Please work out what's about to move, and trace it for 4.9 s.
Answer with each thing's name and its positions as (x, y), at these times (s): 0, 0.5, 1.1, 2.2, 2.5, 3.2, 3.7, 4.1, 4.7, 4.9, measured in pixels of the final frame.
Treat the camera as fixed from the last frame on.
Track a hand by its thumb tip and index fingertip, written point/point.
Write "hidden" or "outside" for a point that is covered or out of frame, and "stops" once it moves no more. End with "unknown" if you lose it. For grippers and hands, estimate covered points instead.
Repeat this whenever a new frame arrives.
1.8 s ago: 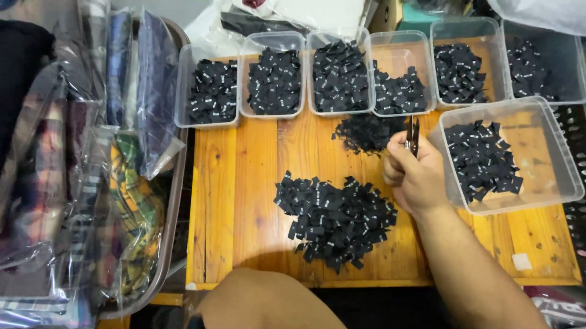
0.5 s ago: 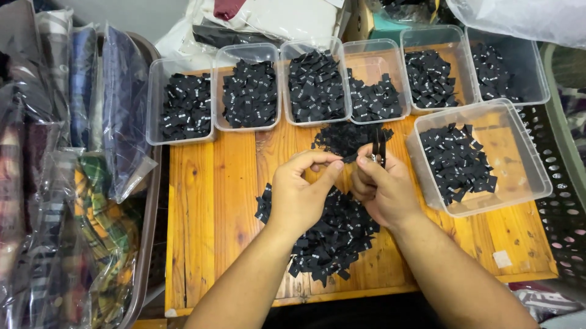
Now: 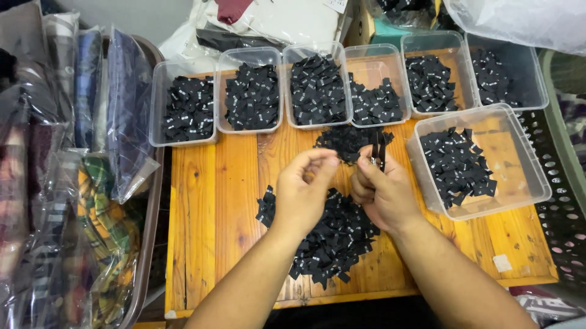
black metal thread snips: (379, 153) (367, 169) (353, 167) (356, 177) (356, 174) (375, 173) (382, 178) (499, 165) (379, 170) (364, 168)
small black fabric label: (351, 158) (336, 163) (336, 162) (338, 167) (339, 165) (347, 162) (361, 170) hidden hidden hidden
left hand: (338, 163)/(338, 156) (337, 166)/(331, 163) (333, 165)/(334, 156) (335, 169)/(338, 167) (334, 168)/(338, 166) (336, 165)/(338, 157) (341, 165)/(341, 155) (333, 175)/(329, 185) (336, 182)/(342, 180) (342, 176)/(349, 178)
right hand: (361, 159)/(360, 157) (349, 168)/(349, 158) (357, 173)/(351, 160) (352, 177)/(351, 167) (354, 173)/(352, 164) (351, 174)/(353, 165) (360, 177)/(371, 167) (494, 173)/(495, 153) (357, 167)/(353, 162) (355, 174)/(358, 188)

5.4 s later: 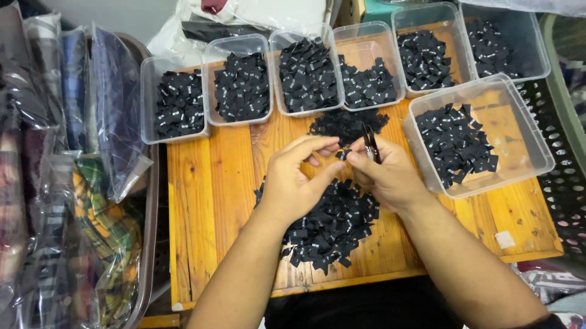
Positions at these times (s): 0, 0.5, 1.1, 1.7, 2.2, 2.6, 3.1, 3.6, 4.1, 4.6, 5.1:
black metal thread snips: (371, 145) (375, 146) (378, 148) (353, 151) (348, 156) (348, 156) (349, 155) (348, 156) (349, 155) (355, 148) (348, 154)
left hand: (341, 160)/(341, 143) (343, 159)/(344, 154) (341, 156)/(342, 148) (331, 149)/(332, 142) (334, 152)/(337, 145) (336, 153)/(337, 146) (337, 152)/(339, 147) (337, 152)/(338, 148) (335, 152)/(337, 150) (333, 151)/(337, 143) (335, 153)/(338, 148)
right hand: (348, 156)/(347, 154) (349, 156)/(350, 148) (350, 155)/(351, 148) (360, 155)/(349, 145) (353, 161)/(350, 149) (354, 161)/(352, 151) (353, 160)/(351, 150) (351, 159)/(350, 150) (348, 158)/(347, 154) (358, 152)/(352, 146) (352, 157)/(348, 150)

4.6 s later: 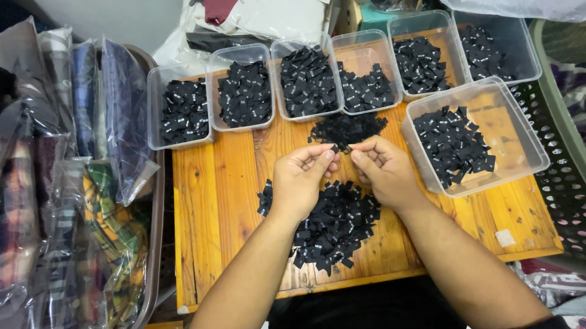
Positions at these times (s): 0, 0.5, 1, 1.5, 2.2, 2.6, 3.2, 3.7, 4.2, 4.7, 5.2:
black metal thread snips: (353, 151) (346, 156) (347, 157) (354, 149) (376, 152) (371, 153) (365, 158) (372, 157) (373, 155) (358, 157) (356, 159)
small black fabric label: (335, 148) (337, 152) (338, 151) (336, 155) (345, 155) (340, 157) (344, 152) (339, 152) (342, 154) (333, 148) (336, 149)
left hand: (331, 154)/(335, 146) (334, 156)/(336, 150) (333, 155)/(335, 150) (325, 153)/(339, 147) (345, 165)/(344, 150) (342, 161)/(341, 150) (345, 159)/(343, 147) (338, 158)/(331, 135) (342, 161)/(341, 148) (331, 152)/(335, 148) (332, 154)/(335, 150)
right hand: (356, 155)/(350, 149) (351, 159)/(347, 152) (350, 159)/(346, 154) (361, 147)/(354, 140) (352, 148)/(353, 146) (348, 154)/(349, 146) (344, 160)/(344, 153) (348, 159)/(347, 152) (348, 153)/(347, 148) (354, 157)/(350, 146) (351, 162)/(348, 153)

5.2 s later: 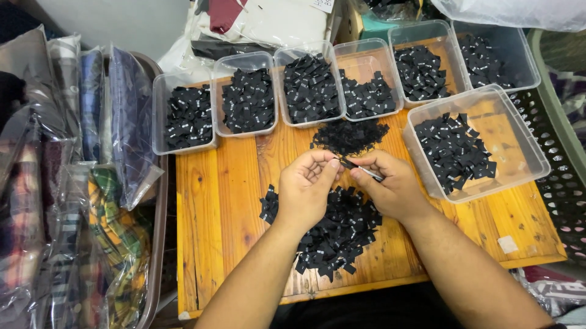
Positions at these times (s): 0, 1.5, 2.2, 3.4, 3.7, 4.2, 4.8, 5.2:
black metal thread snips: (359, 168) (356, 166) (373, 162) (485, 160) (392, 194) (381, 188) (372, 191) (384, 177)
small black fabric label: hidden hidden hidden hidden hidden hidden (347, 190) (352, 174)
left hand: (335, 163)/(338, 159) (338, 163)/(339, 157) (327, 163)/(342, 153) (327, 188)/(336, 180) (329, 190)/(337, 178) (331, 197)/(338, 184) (336, 193)/(344, 181) (338, 170)/(346, 161)
right hand: (354, 170)/(351, 161) (354, 166)/(350, 159) (354, 158)/(351, 148) (470, 145)/(470, 137) (378, 184)/(374, 174) (362, 182)/(359, 176) (353, 189)/(351, 182) (364, 176)/(363, 171)

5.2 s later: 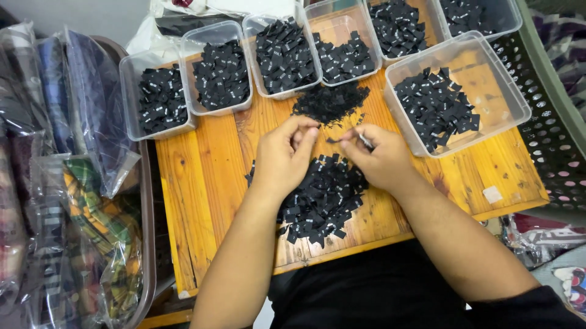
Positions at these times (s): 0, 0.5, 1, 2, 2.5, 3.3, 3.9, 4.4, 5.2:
black metal thread snips: (364, 141) (372, 123) (365, 127) (339, 131) (337, 136) (341, 138) (341, 131) (351, 122) (351, 122)
small black fabric label: (332, 141) (335, 124) (331, 128) (325, 125) (327, 129) (328, 129) (330, 127) (325, 128) (324, 129)
left hand: (316, 137)/(322, 127) (314, 121)/(313, 119) (327, 137)/(335, 113) (321, 128)/(322, 123) (327, 134)/(327, 131) (327, 134)/(327, 129) (328, 133)/(326, 130) (322, 133)/(321, 123) (321, 131)/(309, 131)
right hand: (344, 142)/(343, 137) (349, 124)/(350, 119) (344, 131)/(343, 125) (347, 135)/(339, 130) (343, 140)/(336, 135) (342, 140)/(338, 135) (348, 135)/(339, 133) (357, 126)/(346, 120) (358, 125)/(345, 120)

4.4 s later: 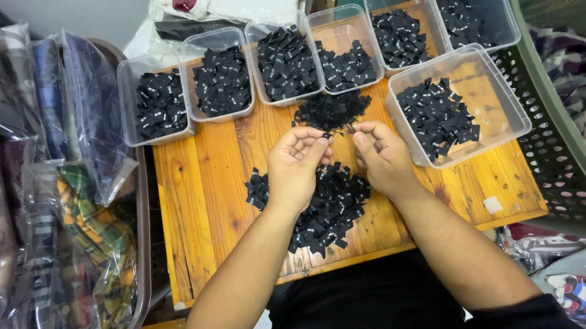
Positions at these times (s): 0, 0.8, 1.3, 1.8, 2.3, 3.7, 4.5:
black metal thread snips: (353, 131) (353, 131) (344, 140) (341, 143) (342, 145) (342, 146) (357, 129)
left hand: (324, 141)/(323, 132) (323, 139)/(311, 139) (328, 141)/(320, 135) (330, 141)/(321, 130) stops
right hand: (359, 134)/(348, 128) (359, 133)/(347, 128) (352, 145)/(341, 140) (347, 149)/(340, 143) (347, 150)/(341, 144) (342, 147)/(337, 144) (361, 131)/(348, 124)

